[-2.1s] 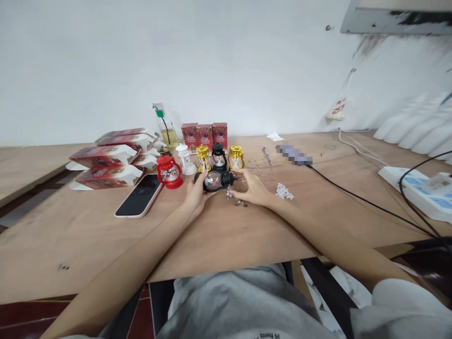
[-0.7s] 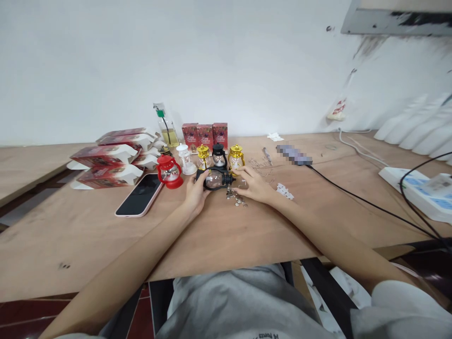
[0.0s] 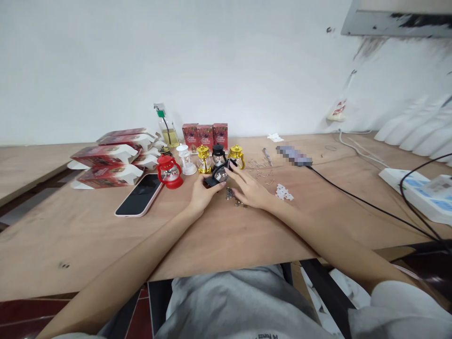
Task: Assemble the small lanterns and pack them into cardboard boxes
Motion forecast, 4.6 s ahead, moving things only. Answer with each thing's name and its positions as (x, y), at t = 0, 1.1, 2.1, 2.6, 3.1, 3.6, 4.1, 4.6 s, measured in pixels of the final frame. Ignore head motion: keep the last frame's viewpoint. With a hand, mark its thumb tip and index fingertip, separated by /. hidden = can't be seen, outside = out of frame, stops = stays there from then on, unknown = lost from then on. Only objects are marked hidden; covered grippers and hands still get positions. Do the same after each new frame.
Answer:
black mini lantern: (218, 175) (209, 173) (208, 168) stops
red printed cardboard box: (107, 176) (107, 176) (113, 171) (182, 210) (194, 206) (198, 200) (194, 203) (188, 199)
left hand: (226, 183)/(215, 179) (220, 195)/(213, 169) (131, 168)/(125, 172) (201, 220)/(199, 227) (238, 182)/(224, 193) (236, 172)/(226, 186) (222, 175)/(216, 189) (226, 186)/(220, 196)
right hand: (236, 188)/(225, 169) (225, 203)/(216, 192) (225, 200)/(222, 199) (220, 220)/(214, 211) (220, 225)/(217, 206) (218, 216)/(220, 195) (216, 216)/(222, 207) (216, 216)/(218, 211)

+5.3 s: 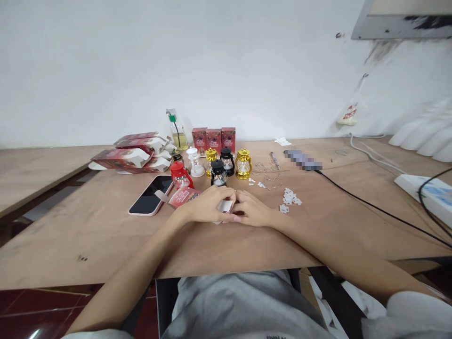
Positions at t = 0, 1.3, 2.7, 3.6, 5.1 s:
red printed cardboard box: (199, 201) (201, 194) (204, 195) (205, 191) (205, 192)
left hand: (241, 221)/(230, 209) (229, 193)/(237, 191) (234, 196)/(234, 185) (230, 195)/(232, 188) (240, 202)/(238, 186)
right hand: (227, 222)/(227, 216) (230, 197)/(228, 200) (234, 187)/(239, 183) (238, 192)/(233, 181) (235, 193)/(227, 175)

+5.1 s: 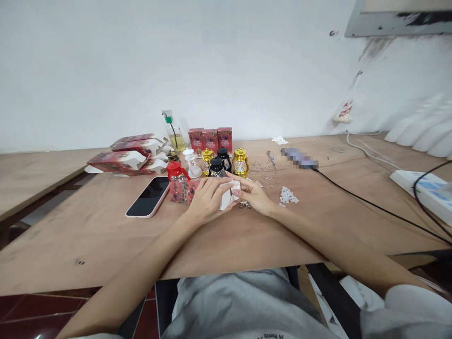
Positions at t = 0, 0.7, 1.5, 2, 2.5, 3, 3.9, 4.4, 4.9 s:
black mini lantern: (218, 169) (218, 169) (218, 169) (218, 169) (217, 171) (217, 172) (201, 160) (188, 150) (247, 152)
red printed cardboard box: (202, 192) (203, 192) (203, 193) (222, 193) (243, 192) (248, 180) (234, 203) (226, 209) (227, 216)
left hand: (237, 201)/(235, 186) (236, 199)/(235, 182) (238, 201)/(239, 188) (243, 218)/(249, 224) (237, 220)/(232, 188) (223, 183)/(205, 167) unknown
right hand: (231, 192)/(224, 175) (233, 193)/(224, 180) (230, 199)/(223, 185) (248, 175)/(224, 182) (245, 177)/(243, 169) (256, 165)/(258, 163) (236, 202)/(236, 188) (228, 220)/(226, 206) (228, 220)/(221, 205)

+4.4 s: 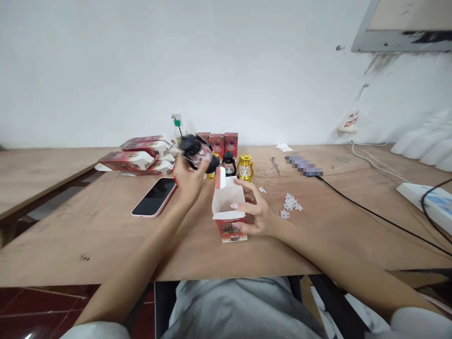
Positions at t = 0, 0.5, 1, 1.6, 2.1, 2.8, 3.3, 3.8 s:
black mini lantern: (198, 153) (255, 158) (226, 175) (227, 184) (228, 189) (230, 193) (232, 197) (231, 203)
left hand: (198, 144)/(190, 139) (270, 157)/(265, 160) (234, 182)/(224, 172) (239, 191)/(229, 176) (239, 200)/(230, 176) (242, 197)/(240, 178) (238, 200)/(238, 181) (233, 215)/(237, 188)
right hand: (232, 224)/(231, 210) (231, 225)/(226, 209) (233, 224)/(233, 210) (232, 225)/(234, 210) (231, 225)/(234, 205) (235, 224)/(241, 194) (235, 229)/(239, 199) (235, 226)/(238, 197)

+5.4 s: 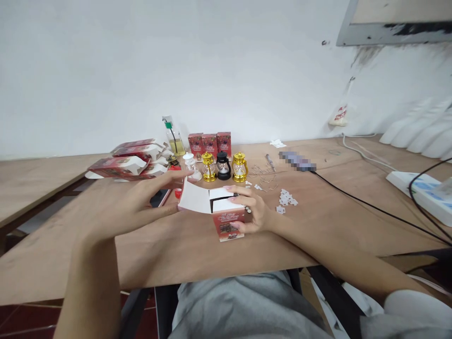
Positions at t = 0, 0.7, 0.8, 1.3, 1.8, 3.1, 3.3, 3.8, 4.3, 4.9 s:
red printed cardboard box: (229, 217) (228, 218) (228, 218) (228, 219) (230, 201) (238, 145) stops
gold mini lantern: (239, 168) (239, 168) (239, 168) (239, 168) (239, 168) (239, 168) (237, 168) (239, 150) (245, 175) (247, 182)
right hand: (232, 225)/(231, 202) (226, 229)/(239, 202) (225, 229)/(242, 200) (226, 228)/(243, 194) (233, 218)/(238, 200) (226, 155)/(235, 155) (227, 163)/(236, 160) (236, 154)/(255, 149) (234, 195)/(240, 172) (237, 197)/(244, 180)

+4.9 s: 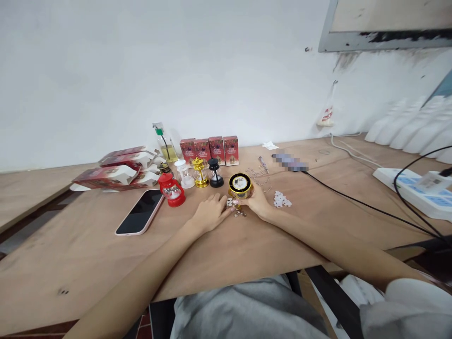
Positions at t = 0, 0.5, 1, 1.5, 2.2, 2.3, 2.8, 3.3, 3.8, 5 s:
gold mini lantern: (240, 186) (240, 186) (240, 186) (240, 186) (236, 190) (235, 191) (233, 199) (233, 198) (236, 193) (235, 192)
small silver button battery: hidden hidden hidden (229, 201) (212, 180) (211, 179) (229, 194) (232, 195) hidden hidden
left hand: (233, 209)/(225, 208) (224, 207)/(225, 204) (235, 204)/(227, 203) (231, 203)/(226, 205) (213, 180)/(210, 185) (212, 178)/(209, 182) (228, 193)/(228, 194) (230, 198)/(232, 195) (223, 191)/(218, 193) (228, 207)/(220, 206)
right hand: (231, 202)/(238, 184) (232, 202)/(238, 184) (232, 201)/(238, 185) (232, 202)/(238, 184) (231, 205)/(236, 186) (231, 205)/(235, 187) (235, 206)/(231, 191) (234, 205)/(232, 191) (232, 205)/(235, 186) (232, 204)/(236, 186)

